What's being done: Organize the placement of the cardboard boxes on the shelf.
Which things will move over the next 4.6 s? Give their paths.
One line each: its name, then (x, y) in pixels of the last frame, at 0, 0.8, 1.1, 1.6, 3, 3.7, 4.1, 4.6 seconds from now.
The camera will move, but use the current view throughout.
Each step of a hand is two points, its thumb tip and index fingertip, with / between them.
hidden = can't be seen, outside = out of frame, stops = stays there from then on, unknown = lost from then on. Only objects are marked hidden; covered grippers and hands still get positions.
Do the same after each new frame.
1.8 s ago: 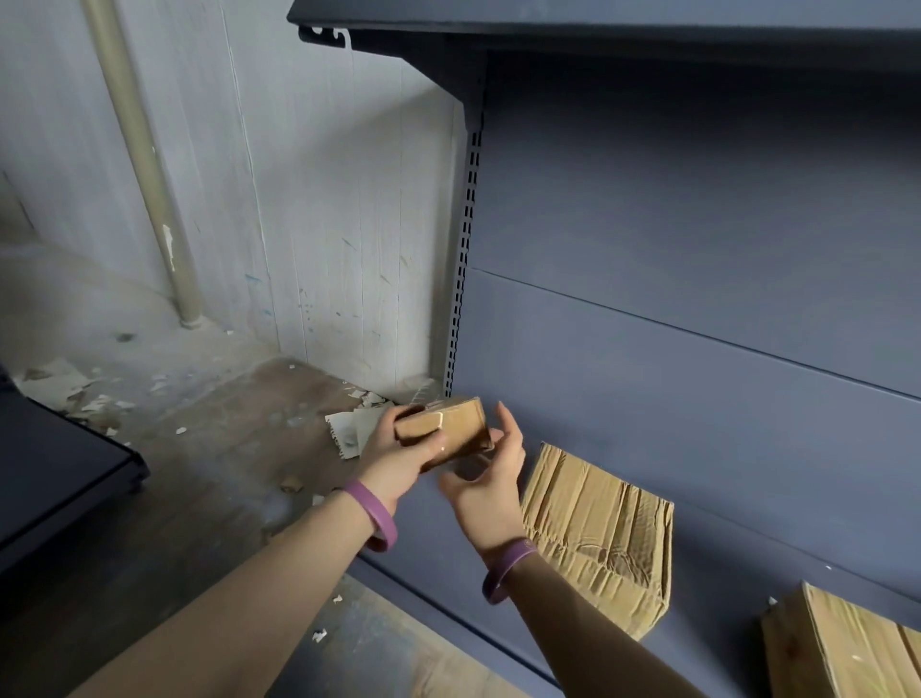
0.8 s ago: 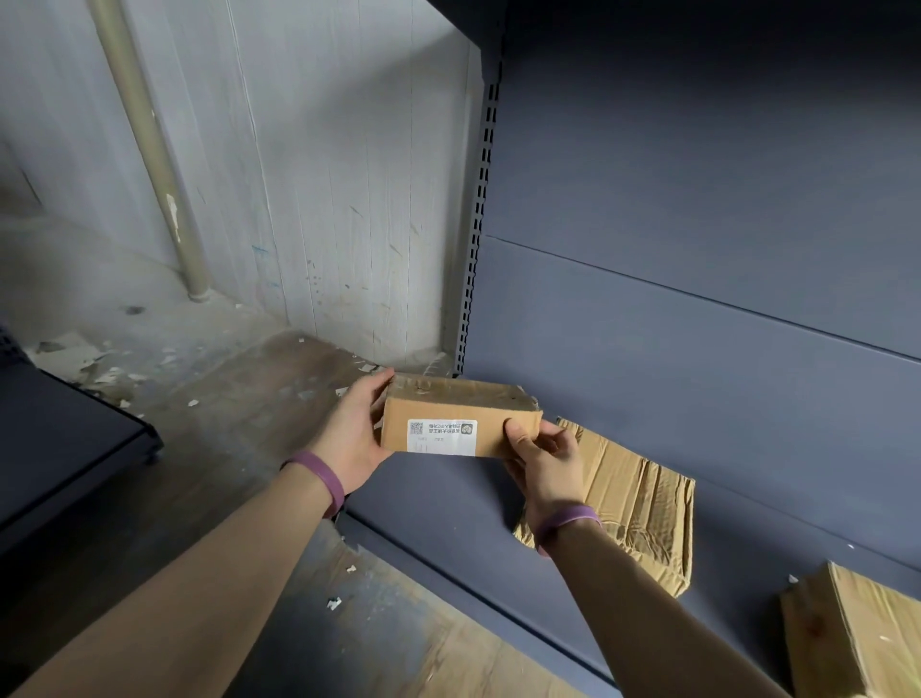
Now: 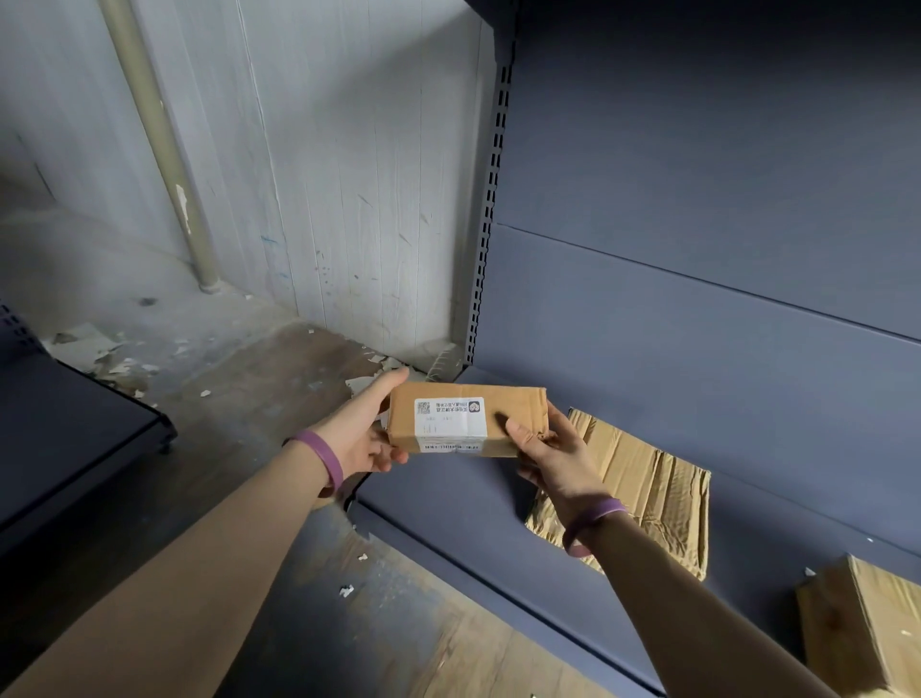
small flat cardboard box with white label: (468, 419) (467, 424) (467, 426) (472, 425) (473, 431) (464, 447) stops
creased ribbed cardboard box: (633, 496) (633, 496) (633, 496) (633, 496) (633, 496) (633, 496) (619, 494) (632, 464)
left hand: (412, 371)/(420, 409) (387, 360)/(424, 421) (392, 366)/(434, 443) (418, 431)/(429, 408) (467, 483)/(453, 444) (594, 468)/(564, 428) (593, 519)/(569, 493) (595, 469)/(583, 471)
right hand: (508, 422)/(526, 396) (517, 406)/(528, 416) (515, 403)/(538, 421) (531, 394)/(523, 407) (466, 498)/(460, 456) (605, 491)/(646, 447) (629, 554)/(688, 507) (682, 534)/(725, 486)

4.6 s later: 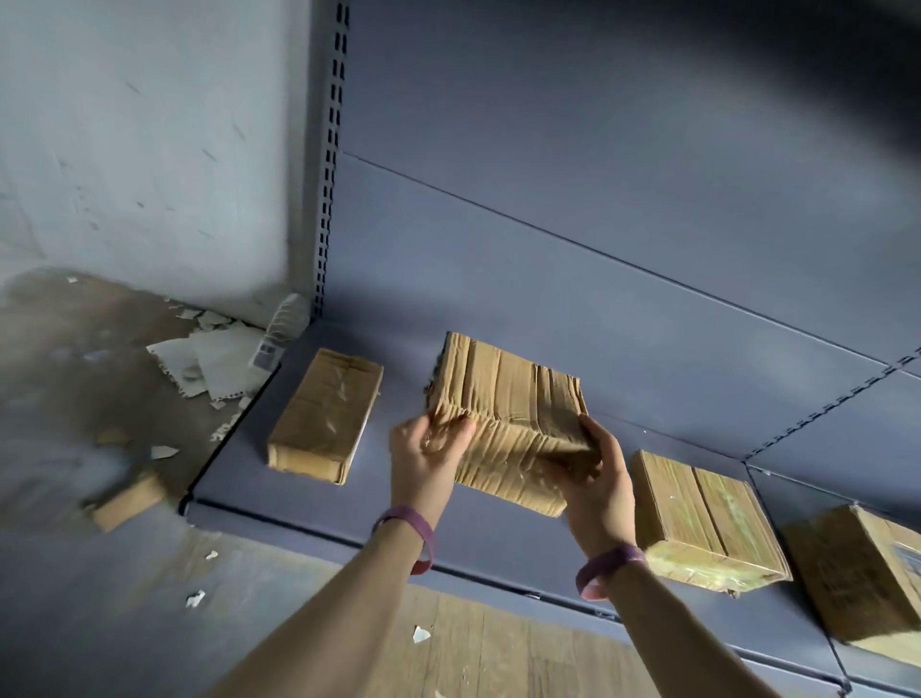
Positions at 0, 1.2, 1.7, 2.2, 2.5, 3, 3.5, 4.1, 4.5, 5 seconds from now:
creased ribbed cardboard box: (508, 419) (552, 441) (559, 447) (600, 441) (572, 435) (572, 443) (594, 422) (531, 409) (568, 441) (608, 445)
left hand: (471, 424)/(458, 427) (477, 427)/(468, 415) (466, 420)/(463, 410) (539, 431)/(510, 395) (508, 424)/(490, 400) (490, 405)/(483, 393) (469, 379)/(462, 385) (458, 398)/(459, 383) (476, 401)/(485, 405) (531, 405)/(509, 390)
right hand: (543, 467)/(575, 421) (622, 430)/(597, 432) (606, 440)/(588, 454) (597, 434)/(600, 442) (584, 433)/(580, 442) (605, 442)/(581, 441) (602, 444)/(608, 449) (596, 437)/(570, 448) (625, 432)/(579, 420) (601, 434)/(605, 448)

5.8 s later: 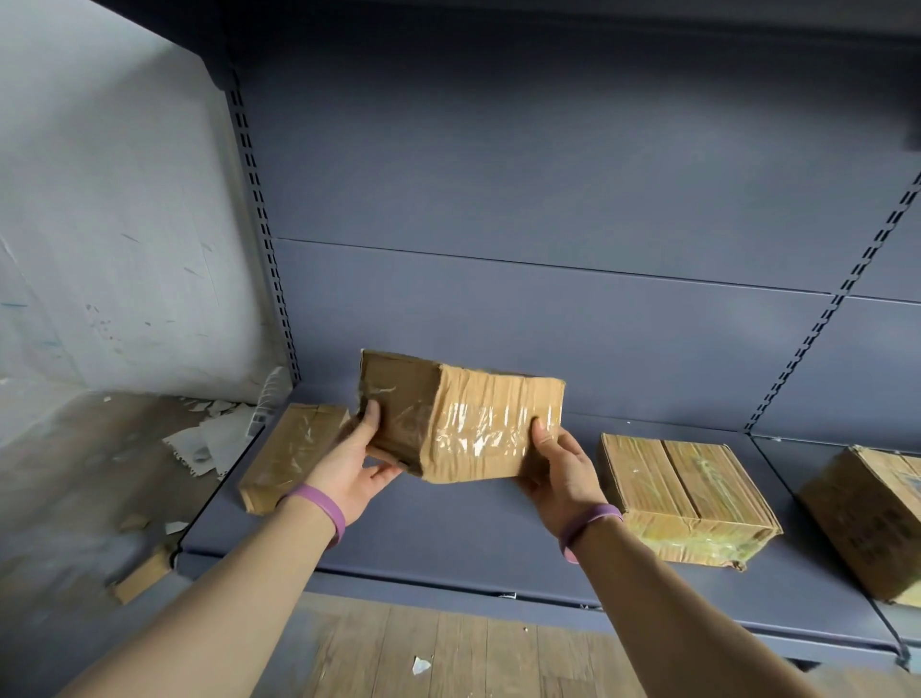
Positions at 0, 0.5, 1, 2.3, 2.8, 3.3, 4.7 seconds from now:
creased ribbed cardboard box: (460, 417) (451, 430) (444, 430) (454, 422) (444, 429) (442, 415) (446, 437)
left hand: (382, 401)/(389, 410) (377, 368)/(398, 412) (406, 435)/(397, 429) (408, 413)/(401, 409) (394, 398)/(387, 411) (386, 429)/(385, 408) (375, 457)/(376, 436)
right hand: (528, 424)/(521, 427) (512, 445)/(523, 437) (514, 403)/(507, 410) (507, 430)/(525, 445) (491, 460)/(514, 447) (528, 412)/(505, 432) (487, 451)/(479, 443)

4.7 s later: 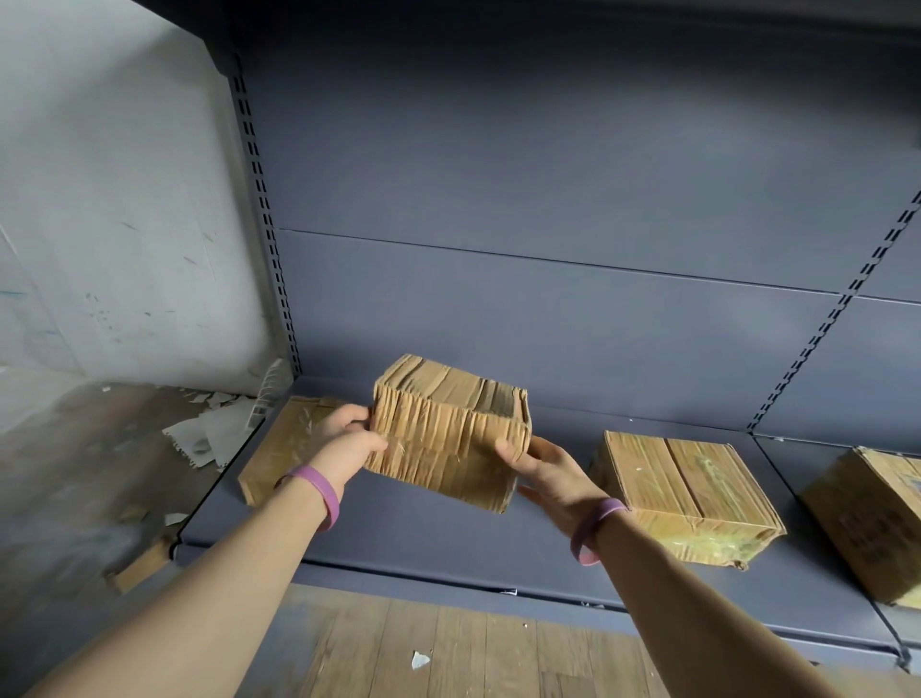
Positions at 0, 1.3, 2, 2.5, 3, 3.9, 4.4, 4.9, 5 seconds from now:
creased ribbed cardboard box: (449, 432) (449, 462) stops
cardboard box with yellowish tape and red marks: (688, 496) (688, 496) (688, 496) (694, 500) (719, 508) (702, 494) (731, 485) (701, 481) (687, 479)
left hand: (377, 452)/(379, 430) (467, 416)/(457, 398) (660, 504)/(616, 461) (674, 542)/(616, 482) (691, 502)/(638, 461) (627, 490)/(628, 476) (690, 462)/(629, 450) (673, 475)/(664, 462) (653, 466)/(645, 457)
right hand: (491, 447)/(483, 439) (545, 495)/(547, 441) (745, 498)/(746, 458) (783, 568)/(769, 494) (777, 529)/(798, 501) (833, 498)/(770, 501) (799, 509)/(780, 495) (819, 487)/(766, 496) (818, 490)/(780, 501)

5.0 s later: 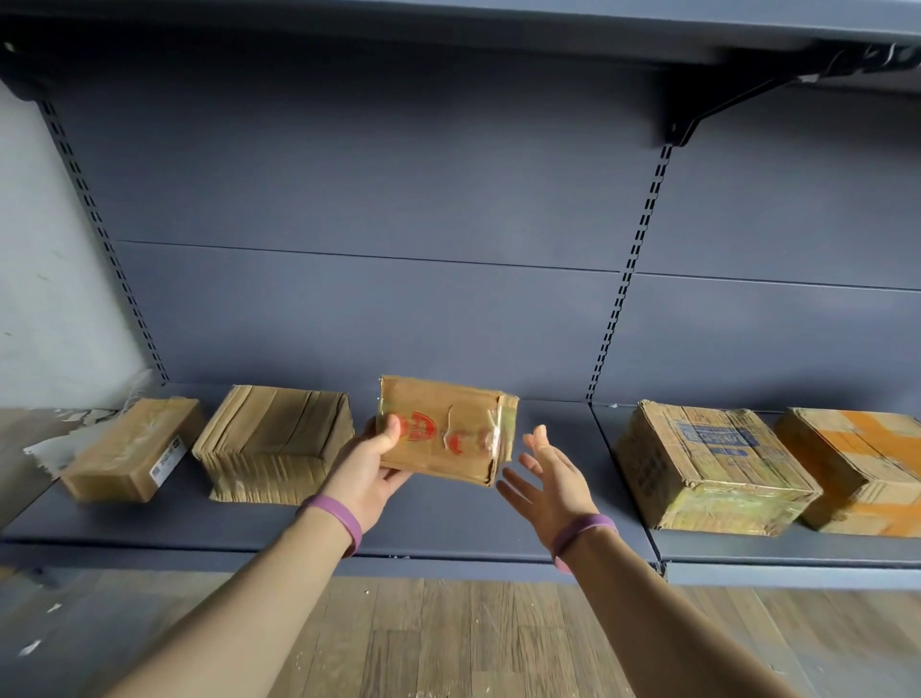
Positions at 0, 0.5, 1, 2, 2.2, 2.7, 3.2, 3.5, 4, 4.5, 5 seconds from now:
cardboard box with yellowish tape and red marks: (446, 429) (465, 432) (470, 417) (493, 413) (498, 426) (473, 430) (480, 443) (460, 449) (467, 456) (461, 473) (476, 449)
left hand: (401, 417)/(409, 414) (385, 419)/(412, 417) (423, 413)/(419, 406) (434, 394)/(440, 393) (467, 420)/(456, 405) (387, 408)/(412, 410) (376, 375)/(413, 419) (408, 422)/(414, 431) (417, 466)/(390, 417) (405, 413)/(385, 422) (435, 458)/(404, 427)
right hand: (535, 424)/(517, 439) (538, 444)/(520, 449) (522, 438)/(536, 438) (528, 426)/(515, 429) (517, 434)/(509, 437) (556, 418)/(547, 424) (532, 437)/(541, 434) (519, 439)/(527, 444) (516, 442)/(531, 435) (498, 480)/(525, 454) (516, 454)/(520, 449)

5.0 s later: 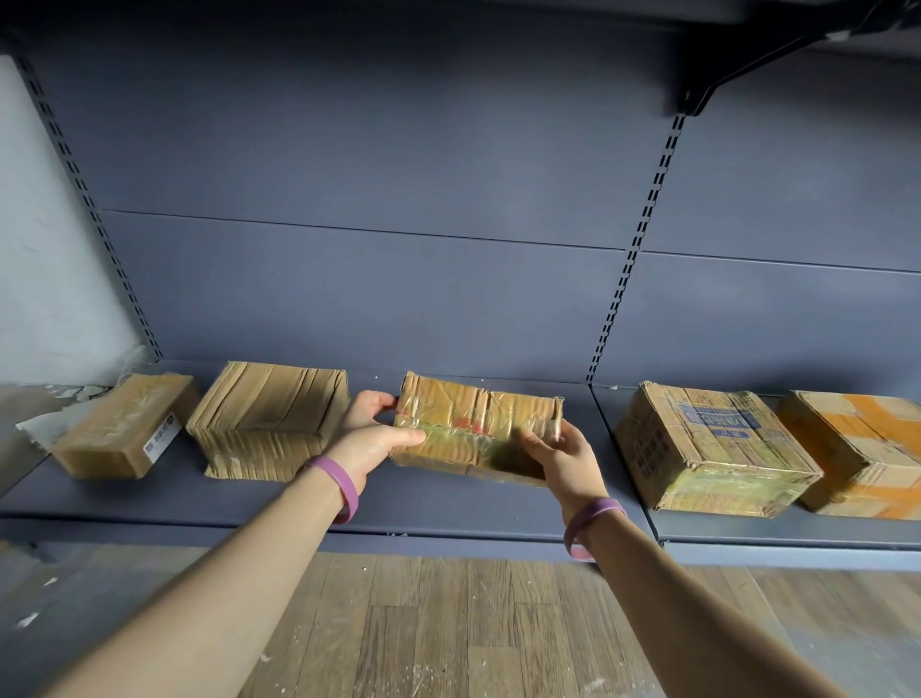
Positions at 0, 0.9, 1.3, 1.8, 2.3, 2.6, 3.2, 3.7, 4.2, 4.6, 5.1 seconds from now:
cardboard box with yellowish tape and red marks: (476, 427) (466, 417) (468, 417) (469, 446) (474, 429) (472, 431) stops
left hand: (434, 436)/(403, 405) (400, 434)/(390, 417) (405, 420)/(396, 409) (402, 395)/(399, 420) (407, 457)/(393, 418) (427, 444)/(410, 402) (417, 433)/(415, 421) (457, 375)/(449, 364) (571, 388)/(559, 374) (720, 417)/(689, 400) (783, 429)/(748, 402)
right hand: (517, 432)/(521, 428) (533, 429)/(534, 425) (534, 446)/(538, 432) (529, 469)/(535, 416) (531, 440)/(554, 415) (531, 471)/(532, 422) (511, 466)/(525, 429) (484, 416)/(511, 385) (587, 431)/(613, 392) (725, 450)/(726, 406) (789, 454)/(774, 415)

